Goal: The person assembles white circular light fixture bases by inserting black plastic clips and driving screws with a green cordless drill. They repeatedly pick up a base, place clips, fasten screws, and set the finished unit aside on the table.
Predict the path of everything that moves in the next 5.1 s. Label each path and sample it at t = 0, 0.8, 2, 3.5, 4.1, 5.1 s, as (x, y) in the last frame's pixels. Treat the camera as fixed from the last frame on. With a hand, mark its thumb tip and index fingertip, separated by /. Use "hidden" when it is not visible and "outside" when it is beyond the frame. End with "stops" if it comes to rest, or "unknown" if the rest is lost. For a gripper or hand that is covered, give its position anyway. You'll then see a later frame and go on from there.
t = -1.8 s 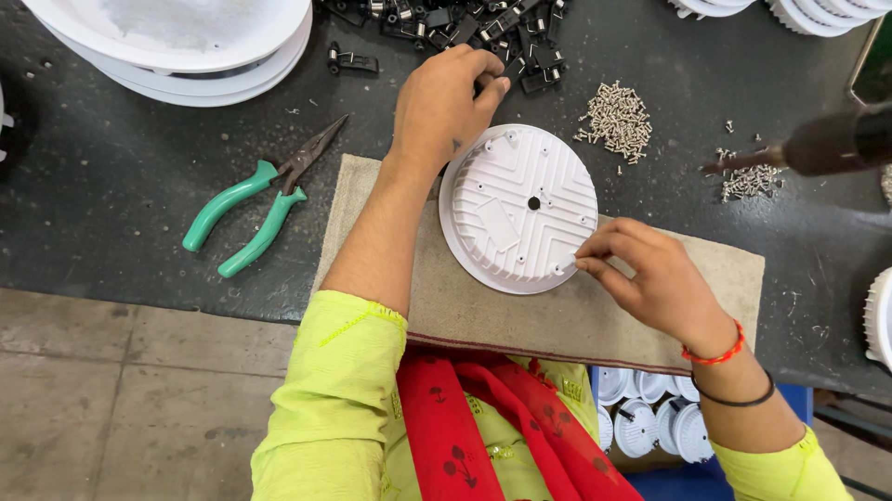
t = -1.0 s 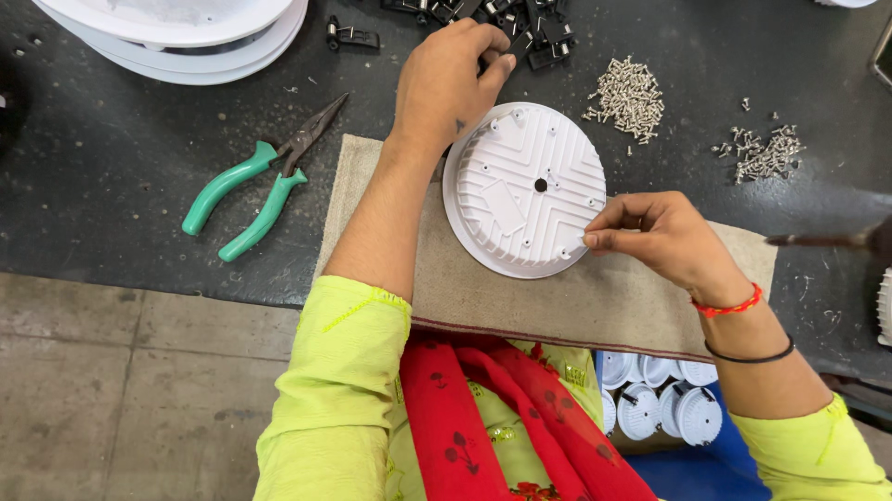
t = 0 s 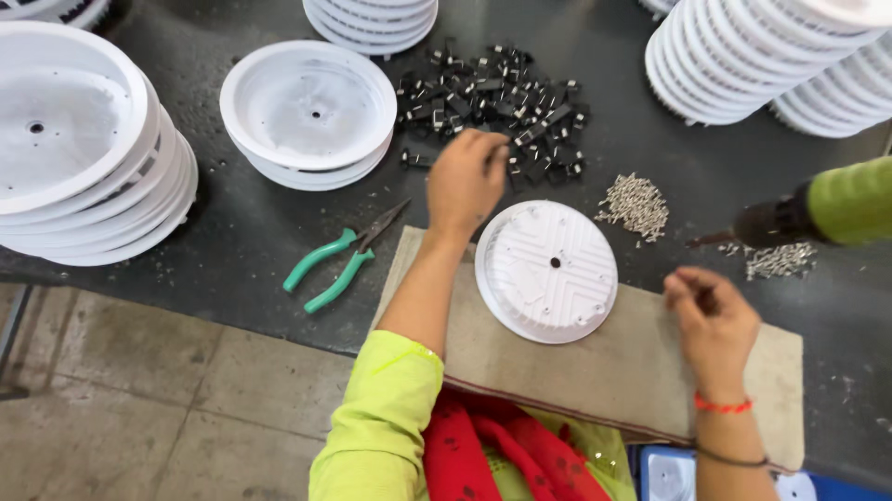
black plastic spring clip: hidden hidden (538, 339) (549, 345) (562, 328) hidden
left hand: (499, 146)/(498, 137) (426, 119)/(422, 107) (526, 349)/(518, 343) (530, 341)/(534, 357) (561, 333)/(539, 331) (567, 292)/(566, 283)
right hand: (673, 282)/(679, 274) (622, 293)/(628, 286) (549, 354)/(544, 345) (559, 364)/(542, 363) (568, 346)/(563, 351) (557, 353)/(562, 334)

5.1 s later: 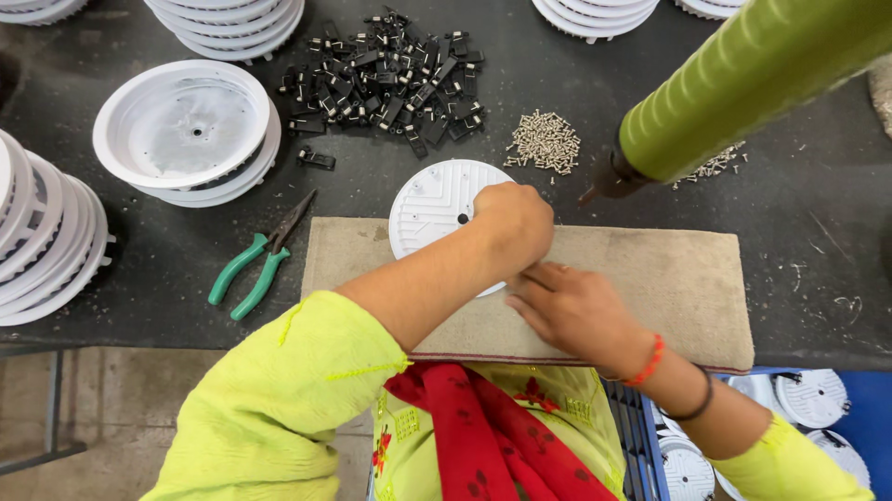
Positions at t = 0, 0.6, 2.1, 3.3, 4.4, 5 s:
green electric screwdriver drill: (739, 84) (739, 84) (739, 84) (728, 117) (684, 200) (677, 181)
black plastic spring clip: hidden (502, 304) hidden (521, 274) hidden hidden
left hand: (521, 243)/(522, 235) (491, 281)/(488, 280) (521, 279)/(518, 276) stops
right hand: (513, 305)/(516, 286) (524, 276)/(513, 269) (548, 266)/(540, 259) (659, 141)/(696, 87) (628, 204)/(662, 171) (575, 210)/(614, 177)

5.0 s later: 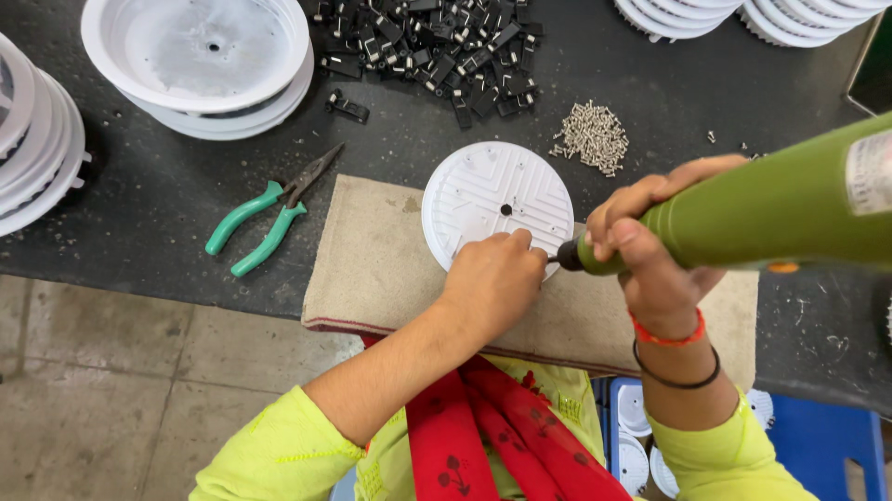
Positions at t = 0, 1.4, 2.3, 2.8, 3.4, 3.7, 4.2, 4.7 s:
green electric screwdriver drill: (760, 209) (865, 155) (829, 170) (819, 183) (812, 193) (801, 225) (765, 259) (766, 265)
left hand: (533, 273)/(526, 272) (541, 145)/(549, 147) (499, 274)/(516, 260) (507, 280)/(529, 263) (517, 292)/(539, 276) (511, 289)/(520, 268) (531, 300)/(523, 239) (539, 300)/(532, 239)
right hand: (622, 216)/(674, 190) (797, 170)/(829, 139) (706, 202)/(747, 165) (680, 222)/(722, 183) (677, 234)/(717, 191) (673, 247)/(714, 209) (638, 269)/(679, 235) (664, 272)/(705, 236)

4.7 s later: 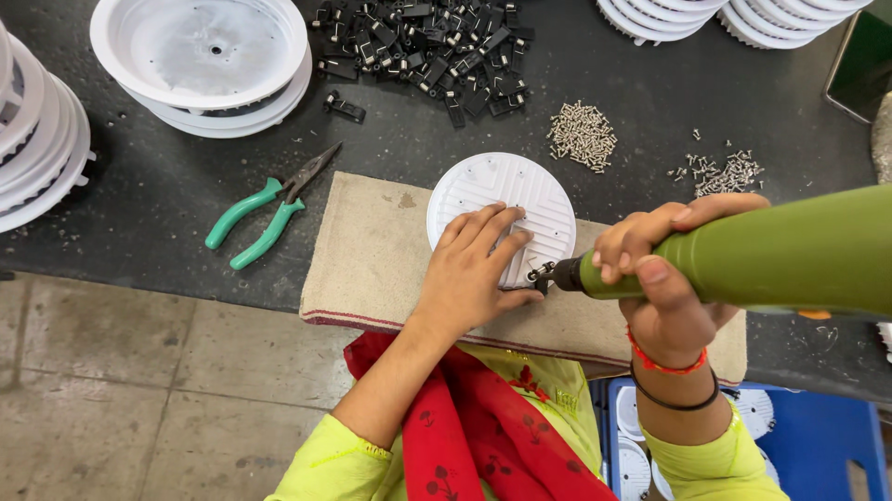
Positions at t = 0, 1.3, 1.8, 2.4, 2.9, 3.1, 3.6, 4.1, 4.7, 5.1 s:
white round ribbed light fixture base: (502, 221) (499, 225) (493, 248) (500, 237) (503, 219) stops
green electric screwdriver drill: (753, 255) (797, 193) (856, 167) (766, 252) (763, 258) (748, 262) (789, 220) (804, 27) stops
black plastic spring clip: (539, 277) hidden (435, 210) (469, 175) (471, 174) (472, 174) (477, 155) stops
black plastic spring clip: hidden hidden hidden hidden hidden hidden hidden hidden (508, 287) (513, 307)
left hand: (534, 297)/(526, 236) (572, 307)/(553, 254) (455, 209)/(449, 186) (491, 181)/(483, 166) (493, 181)/(484, 167) (494, 181)/(485, 167) (493, 161)/(486, 148) (454, 119)/(440, 97) (502, 296)/(504, 273) (503, 312)/(501, 300)
right hand: (652, 259)/(690, 223) (694, 210)/(726, 185) (781, 176)/(792, 149) (654, 256)/(686, 230) (666, 263)/(695, 233) (630, 269)/(662, 241) (690, 244)/(707, 212) (533, 260)/(536, 240) (525, 292)/(520, 276) (533, 314)/(529, 299)

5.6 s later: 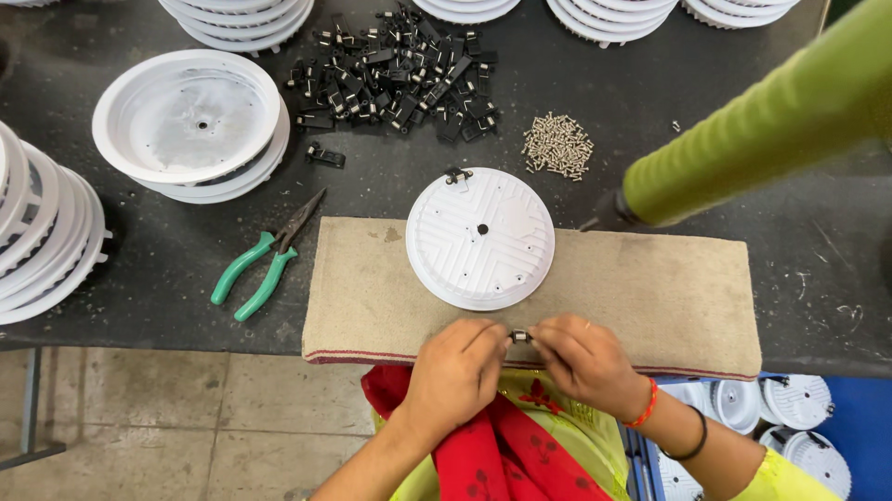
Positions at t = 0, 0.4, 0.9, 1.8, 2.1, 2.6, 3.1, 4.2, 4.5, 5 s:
black plastic spring clip: (519, 335) (516, 310) (529, 327) (512, 300) (509, 286) (513, 288) (517, 290) (532, 283) (537, 279) (539, 276)
left hand: (503, 346)/(504, 333) (499, 308)/(507, 314) (520, 325)/(517, 329) (522, 259)/(521, 256) (502, 278)/(516, 261) (497, 276)/(498, 271) (516, 289)/(502, 290) (530, 285)/(516, 284) stops
right hand: (539, 343)/(536, 330) (536, 325)/(528, 307) (537, 335)/(532, 338) (511, 321)/(530, 317) (502, 317)/(499, 290) (655, 182)/(646, 168) (582, 173)/(584, 166) (580, 201)/(585, 194) (548, 278)/(551, 265) (555, 282)/(546, 269)

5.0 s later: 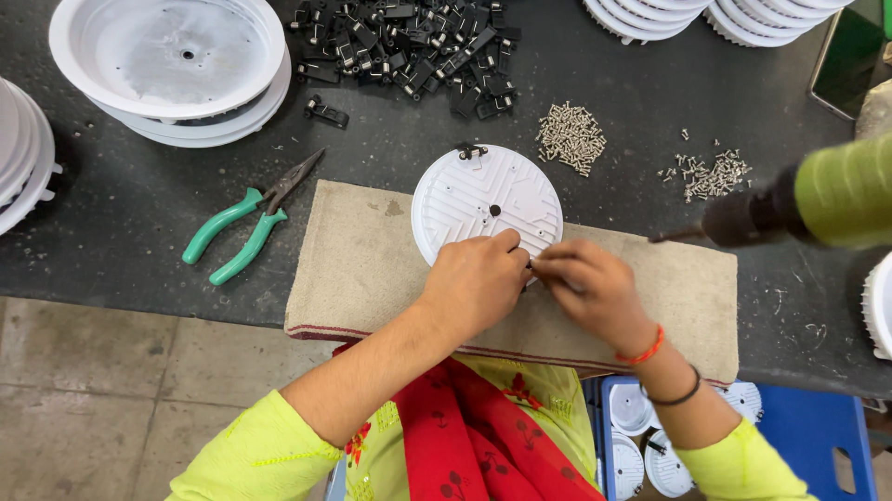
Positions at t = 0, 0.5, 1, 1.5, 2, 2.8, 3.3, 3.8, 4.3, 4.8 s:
green electric screwdriver drill: (829, 198) (829, 198) (829, 198) (798, 197) (746, 201) (746, 224) (764, 166) outside stops
left hand: (526, 276)/(511, 272) (528, 271)/(509, 264) (526, 272)/(510, 270) (525, 272)/(506, 273) (528, 274)/(511, 272) (531, 275)/(518, 276) (515, 288)/(517, 254) (521, 288)/(511, 250) (532, 286)/(506, 224) (530, 285)/(504, 224)
right hand: (545, 276)/(539, 262) (541, 261)/(534, 252) (546, 266)/(540, 252) (813, 154)/(819, 118) (632, 206)/(666, 190) (595, 228)/(635, 215) (653, 206)/(672, 177) (675, 168)/(657, 157) (597, 190)/(591, 185) (577, 182)/(581, 175)

